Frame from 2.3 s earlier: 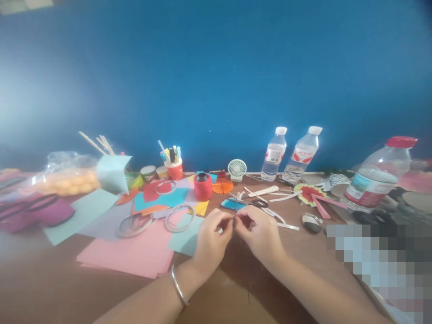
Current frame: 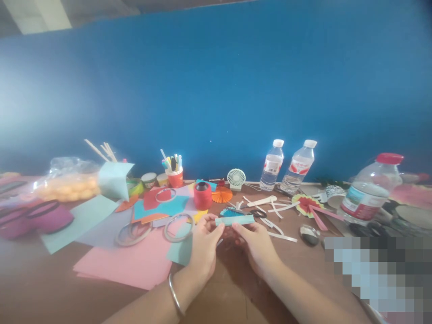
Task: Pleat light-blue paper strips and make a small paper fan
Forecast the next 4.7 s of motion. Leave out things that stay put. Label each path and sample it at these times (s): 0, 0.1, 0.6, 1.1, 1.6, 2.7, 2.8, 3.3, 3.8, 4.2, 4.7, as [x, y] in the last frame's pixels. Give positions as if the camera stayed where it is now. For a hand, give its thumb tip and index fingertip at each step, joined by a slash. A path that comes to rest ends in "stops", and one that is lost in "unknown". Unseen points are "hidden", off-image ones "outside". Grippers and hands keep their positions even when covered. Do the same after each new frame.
light-blue paper strip: [234, 221] [234, 222] [226, 219] [228, 230] [228, 251] stops
left hand: [223, 223]/[216, 219] [226, 224]/[219, 218] [221, 223]/[211, 215] [226, 232]/[215, 223] [219, 261]/[219, 262] [216, 259]/[224, 264] [217, 261]/[223, 264] [213, 274]/[211, 278] [216, 269]/[216, 269] [216, 261]/[214, 266] [218, 261]/[215, 263]
right hand: [233, 224]/[231, 224] [233, 225]/[231, 226] [246, 219]/[244, 216] [237, 233]/[237, 236] [236, 248]/[240, 255] [234, 253]/[235, 258] [235, 255]/[234, 258] [256, 253]/[247, 259] [246, 252]/[250, 257] [240, 253]/[243, 259] [241, 251]/[244, 257]

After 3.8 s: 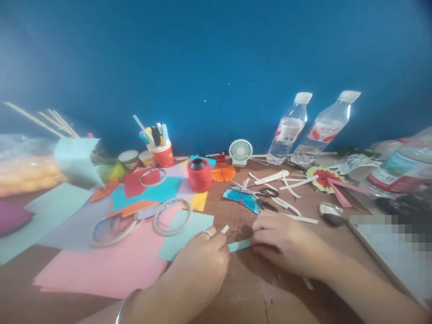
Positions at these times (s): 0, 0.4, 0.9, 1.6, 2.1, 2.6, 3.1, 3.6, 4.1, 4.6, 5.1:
light-blue paper strip: [240, 245] [237, 246] [238, 244] [237, 243] [239, 243] [229, 246] [241, 242] [235, 249] [242, 260] hidden hidden
thin white tape roll: [172, 216] [172, 216] [172, 216] [172, 216] [172, 216] [172, 216] [172, 216] [172, 216] [170, 219] [206, 201] [214, 199]
left hand: [222, 264]/[221, 262] [221, 255]/[219, 261] [224, 256]/[220, 258] [220, 248]/[225, 253] [222, 247]/[234, 252] [209, 268]/[212, 272] [209, 264]/[209, 270] [215, 245]/[217, 246] [163, 237]/[164, 240] [214, 241]/[212, 226] [217, 236]/[219, 222]
right hand: [259, 243]/[263, 247] [250, 243]/[254, 249] [250, 239]/[255, 247] [255, 236]/[254, 242] [249, 236]/[249, 240] [245, 242]/[237, 248] [268, 236]/[264, 241] [247, 238]/[252, 244] [248, 242]/[241, 240] [241, 239]/[231, 197] [238, 203]/[224, 197]

